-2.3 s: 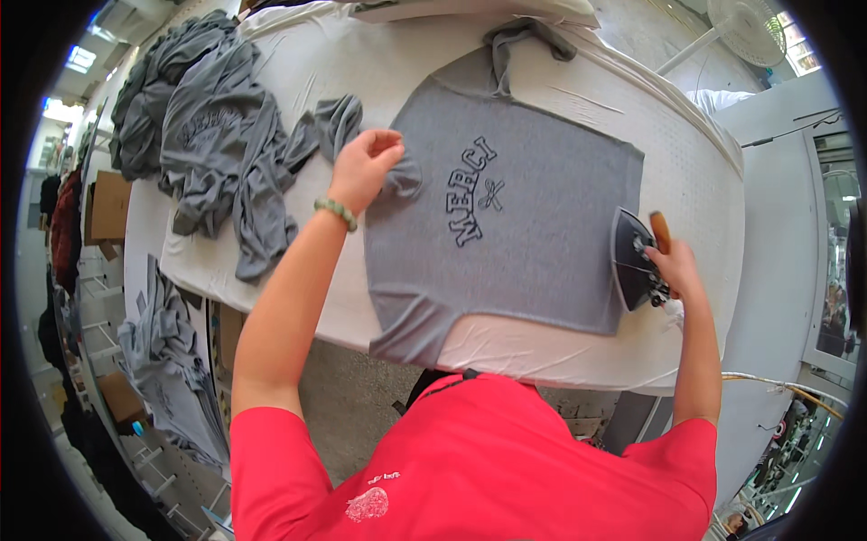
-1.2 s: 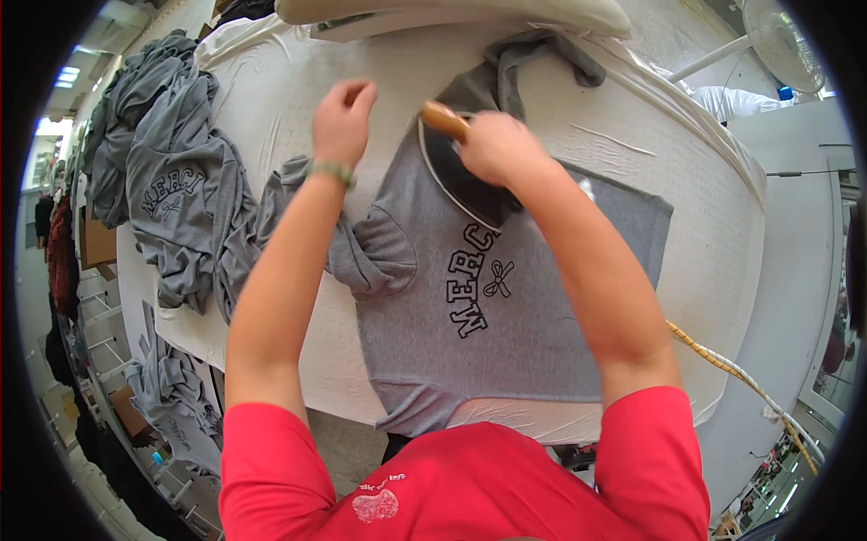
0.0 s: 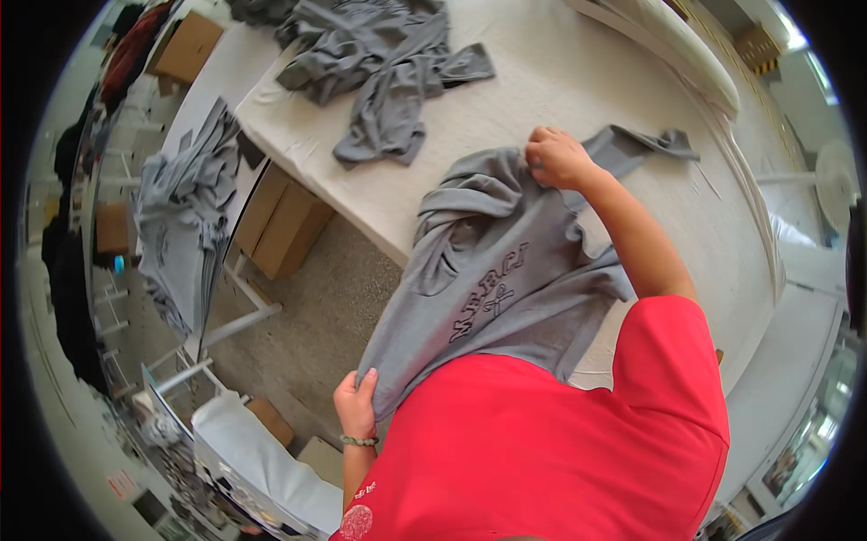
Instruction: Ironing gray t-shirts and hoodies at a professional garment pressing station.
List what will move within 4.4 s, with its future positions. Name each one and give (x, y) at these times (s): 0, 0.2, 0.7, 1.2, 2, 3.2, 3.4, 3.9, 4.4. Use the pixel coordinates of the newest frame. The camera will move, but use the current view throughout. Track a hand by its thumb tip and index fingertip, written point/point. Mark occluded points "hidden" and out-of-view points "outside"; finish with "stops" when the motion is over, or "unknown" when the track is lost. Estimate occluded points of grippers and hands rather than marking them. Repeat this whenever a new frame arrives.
gray MERCI hoodie: (501, 284) (494, 291) (296, 342) (142, 349) (146, 273) (183, 240) stops
left hand: (371, 372)/(375, 374) (382, 376)/(387, 378) (231, 389)/(230, 384) (158, 427)/(151, 428) (108, 311)/(103, 315) (194, 321)/(185, 319) (109, 283)/(113, 272) (73, 404)/(55, 390) (102, 470)/(83, 459)
right hand: (538, 169)/(532, 161) (530, 178)/(530, 163) (395, 44)/(427, 48) (146, 157)/(143, 144) (98, 166)/(103, 149) (239, 232)/(251, 224) (276, 251)/(290, 247) (373, 308)/(376, 309) outside

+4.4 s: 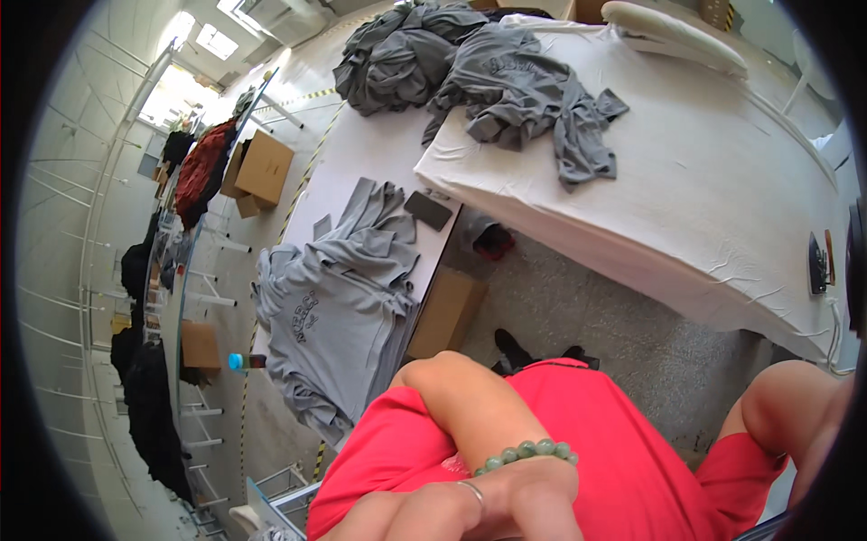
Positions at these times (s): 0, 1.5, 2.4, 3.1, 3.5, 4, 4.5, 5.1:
gray MERCI hoodie: (522, 92) (522, 92) (522, 92) (522, 92) (517, 99) (547, 49) (698, 198) (716, 218)
left hand: outside (692, 57)/(698, 26) (576, 21)/(578, 7) outside (545, 128)/(532, 110) (621, 42)/(619, 41) (647, 120)/(648, 123) (638, 129)/(623, 152)

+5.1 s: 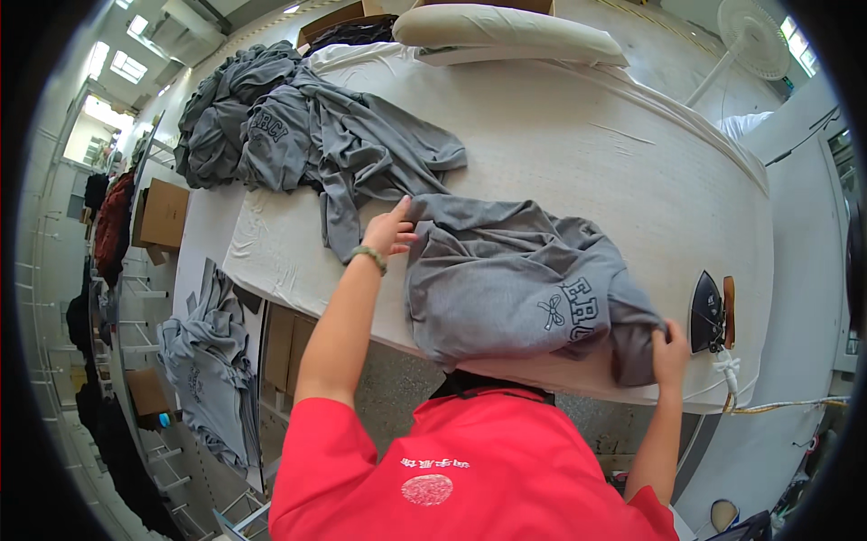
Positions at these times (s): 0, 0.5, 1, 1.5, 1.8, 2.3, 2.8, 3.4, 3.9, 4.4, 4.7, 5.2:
gray MERCI hoodie: (522, 284) (524, 290) (555, 275) (619, 323) (638, 345) (667, 396) (522, 127) (481, 190) (477, 241) (493, 253) (491, 249) (480, 254)
gray MERCI hoodie: (339, 142) (310, 147) (316, 134) stops
left hand: (405, 194)/(404, 214) (236, 153)/(245, 158) (586, 360)/(593, 346) (556, 340)/(552, 334) (586, 372)/(586, 364) (593, 421)/(601, 416) (358, 165)/(352, 136) (455, 155)/(459, 145) (543, 353)/(540, 347) (730, 491)/(731, 482) (735, 498)/(737, 490) (735, 461)/(758, 451)
right hand: (656, 330)/(660, 322) (642, 370)/(652, 377) (653, 425)/(680, 439) (760, 383)/(766, 387) (775, 377)/(782, 373) (797, 351)/(800, 347) (739, 227)/(748, 226) (685, 192)/(689, 195) (646, 330)/(648, 324) (644, 330)/(645, 319) (646, 329)/(645, 320) (648, 322)/(646, 316)

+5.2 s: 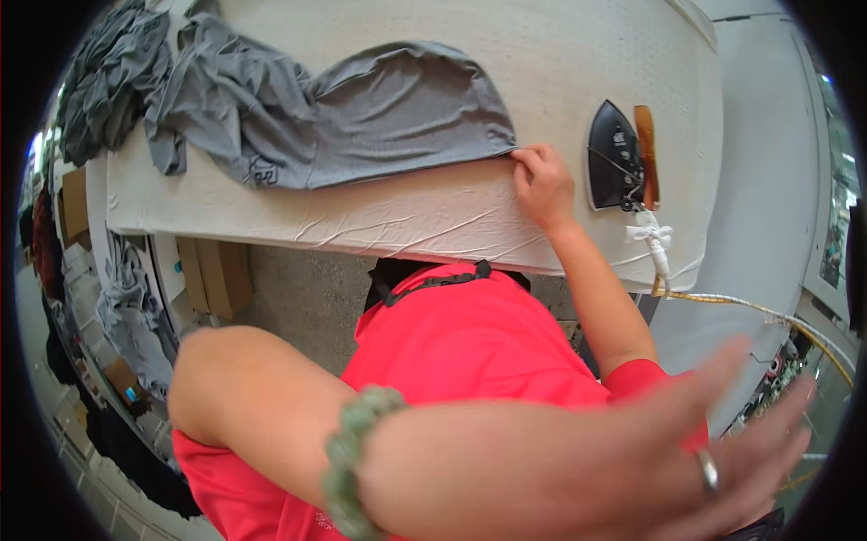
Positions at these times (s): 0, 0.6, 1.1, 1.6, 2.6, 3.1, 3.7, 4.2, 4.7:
gray MERCI hoodie: (264, 115) (256, 117) (268, 111) (263, 112) (253, 109) (217, 97) (256, 101) (268, 119) (277, 120)
left hand: (615, 445)/(669, 443) (608, 469)/(681, 517) (504, 465)/(602, 529) (465, 480)/(583, 502) (335, 183)/(333, 157) (233, 149)/(219, 136) (317, 156)/(321, 143) (426, 152)/(438, 136) (444, 168)/(465, 137)
right hand: (522, 163)/(518, 155) (521, 165)/(517, 156) (522, 163)/(519, 154) (523, 165)/(519, 159) (526, 151)/(529, 147) (605, 105)/(595, 78) (557, 91)/(558, 86) (501, 105)/(523, 99) (520, 520)/(493, 457)

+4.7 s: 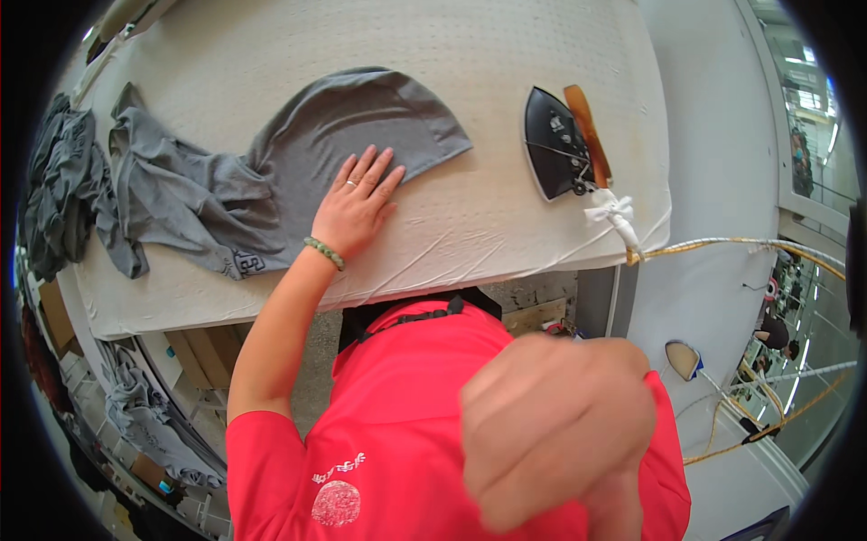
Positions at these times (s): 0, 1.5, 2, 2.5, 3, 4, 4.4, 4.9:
steam iron with wooden handle: (564, 142) (564, 142) (564, 142) (564, 142) (536, 171) (357, 212) (394, 121) (348, 124)
gray MERCI hoodie: (217, 203) (206, 206) (211, 200) (215, 197) (215, 197) (215, 197) (205, 195) (176, 190)
left hand: (390, 204)/(400, 167) (409, 253)/(401, 220) (412, 226)/(392, 179) (408, 228)/(382, 182) (416, 227)/(387, 181) (238, 164)/(227, 147) (266, 128)/(262, 135) (233, 215)/(231, 205)
right hand: outside/(488, 501) (429, 204)/(435, 165) (455, 143)/(471, 135) (585, 135)/(609, 104) (549, 160)/(556, 154) (387, 223)/(411, 180) (420, 113)/(445, 114) (364, 114)/(389, 106)

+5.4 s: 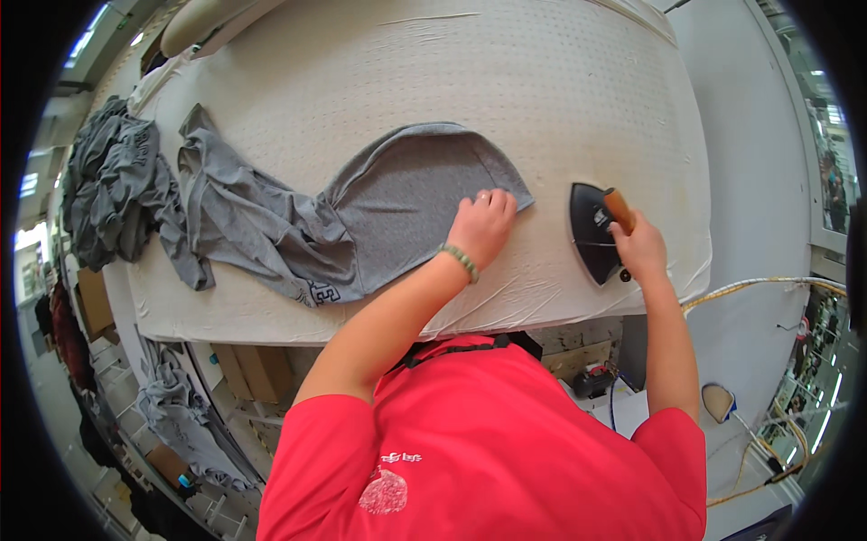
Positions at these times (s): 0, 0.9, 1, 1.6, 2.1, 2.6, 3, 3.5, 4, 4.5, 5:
steam iron with wooden handle: (600, 231) (453, 246) (395, 265) (443, 180) (627, 181) (635, 186) stops
gray MERCI hoodie: (278, 230) (252, 222) (248, 218) (247, 214) (215, 262) (271, 189) (386, 277) (247, 79) (360, 111) (314, 104) (265, 168)
gray MERCI hoodie: (133, 176) (133, 176) (133, 176) (133, 176) (133, 176) (133, 176) (133, 176) (133, 176) (131, 199) (117, 207) (117, 207)
left hand: (501, 217)/(503, 197) (320, 324)/(332, 314) (319, 327)/(327, 315) (322, 340)/(325, 326) (410, 199)/(401, 200) unknown
right hand: (615, 225)/(625, 213) (456, 246)/(461, 207) (401, 272)/(402, 226) (450, 168)/(462, 152) (640, 171)/(652, 156) (564, 141)/(585, 105) (562, 255)/(589, 211) (585, 124)/(607, 101) (592, 264)/(597, 253) (673, 303)/(677, 301) (658, 223)/(662, 219)

